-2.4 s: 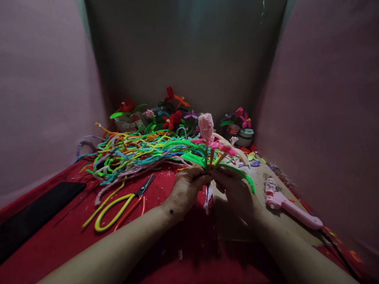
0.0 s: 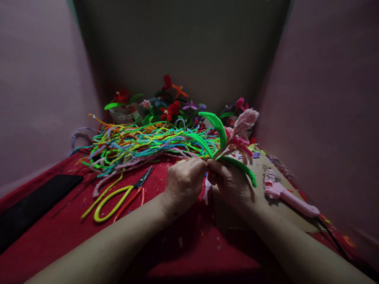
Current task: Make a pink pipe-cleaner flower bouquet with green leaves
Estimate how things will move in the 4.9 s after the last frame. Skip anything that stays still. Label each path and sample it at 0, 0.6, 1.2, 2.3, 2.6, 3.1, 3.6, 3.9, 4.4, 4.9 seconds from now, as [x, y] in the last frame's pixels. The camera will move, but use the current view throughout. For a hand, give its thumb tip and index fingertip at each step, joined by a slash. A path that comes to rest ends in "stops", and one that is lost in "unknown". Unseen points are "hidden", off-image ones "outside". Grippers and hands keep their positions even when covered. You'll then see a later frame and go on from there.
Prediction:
pink pipe-cleaner bouquet with green leaves: [228, 144] [225, 143] [200, 120] [179, 117] [183, 121] [191, 120] [194, 121] [197, 125] [192, 121] [180, 114]
pale peach pipe-cleaner flower: hidden hidden [216, 119] [194, 109] [198, 115] [208, 115] [211, 118] [213, 122] [209, 117] [198, 109]
small tape roll: hidden hidden hidden [212, 167] [210, 172] hidden hidden hidden hidden [230, 178]
left hand: [206, 168]/[206, 175] [214, 169]/[214, 180] [200, 151]/[197, 166] [192, 146]/[197, 155] [193, 147]/[197, 156] [203, 153]/[205, 163] [202, 154]/[205, 163] [203, 157]/[205, 166] [201, 153]/[206, 163] [194, 149]/[196, 159]
right hand: [210, 160]/[215, 175] [210, 161]/[213, 170] [223, 176]/[214, 179] [209, 161]/[206, 157] [209, 163]/[205, 160] [213, 171]/[210, 169] [210, 174]/[209, 175] [210, 176]/[207, 181] [213, 175]/[209, 172] [219, 171]/[222, 172]

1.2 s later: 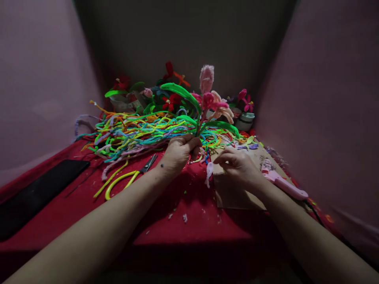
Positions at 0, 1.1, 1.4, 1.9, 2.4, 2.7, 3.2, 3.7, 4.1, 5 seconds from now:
pink pipe-cleaner bouquet with green leaves: [204, 108] [184, 105] [187, 109] [196, 107] [198, 109] [201, 113] [197, 109] [185, 102] [216, 124] [227, 130]
pale peach pipe-cleaner flower: [220, 107] [199, 97] [202, 103] [213, 103] [215, 106] [217, 110] [213, 105] [203, 97] [231, 125] [244, 132]
small tape roll: hidden [214, 154] [212, 158] hidden hidden hidden hidden [230, 163] hidden hidden
left hand: [203, 138]/[200, 152] [196, 133]/[201, 142] [196, 135]/[200, 143] [207, 140]/[208, 149] [206, 141]/[208, 150] [206, 143]/[207, 152] [204, 140]/[208, 150] [198, 136]/[200, 146] [214, 150]/[213, 162] [219, 156]/[218, 167]
right hand: [223, 163]/[215, 165] [211, 147]/[208, 145] [211, 149]/[207, 147] [214, 157]/[212, 155] [212, 160]/[210, 162] [211, 162]/[208, 167] [214, 161]/[210, 158] [220, 157]/[223, 158] [214, 150]/[216, 155] [211, 151]/[211, 155]

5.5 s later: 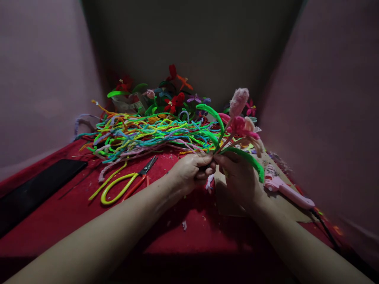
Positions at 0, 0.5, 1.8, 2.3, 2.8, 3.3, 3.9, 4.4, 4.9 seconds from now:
pink pipe-cleaner bouquet with green leaves: [231, 132] [236, 127] [236, 130] [236, 131] [234, 127] [239, 130] stops
pale peach pipe-cleaner flower: [251, 134] [262, 135] [252, 128] [256, 141] [250, 124] [244, 121] [226, 117] [235, 115] hidden
left hand: [215, 157]/[214, 166] [217, 156]/[215, 168] [216, 159]/[219, 159] [213, 159]/[215, 162] [225, 155]/[220, 158] [225, 157]/[222, 166] [220, 154]/[218, 162] [225, 162]/[222, 168] [218, 160]/[218, 169]

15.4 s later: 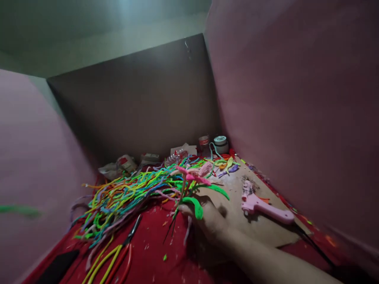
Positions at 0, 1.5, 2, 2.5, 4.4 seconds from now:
pink pipe-cleaner bouquet with green leaves: [191, 185] [206, 181] [204, 182] [204, 179] [201, 177]
right hand: [180, 199]/[177, 211] [190, 195]/[195, 197] [188, 199]/[200, 207] [188, 196]/[197, 204] [193, 194]/[198, 205]

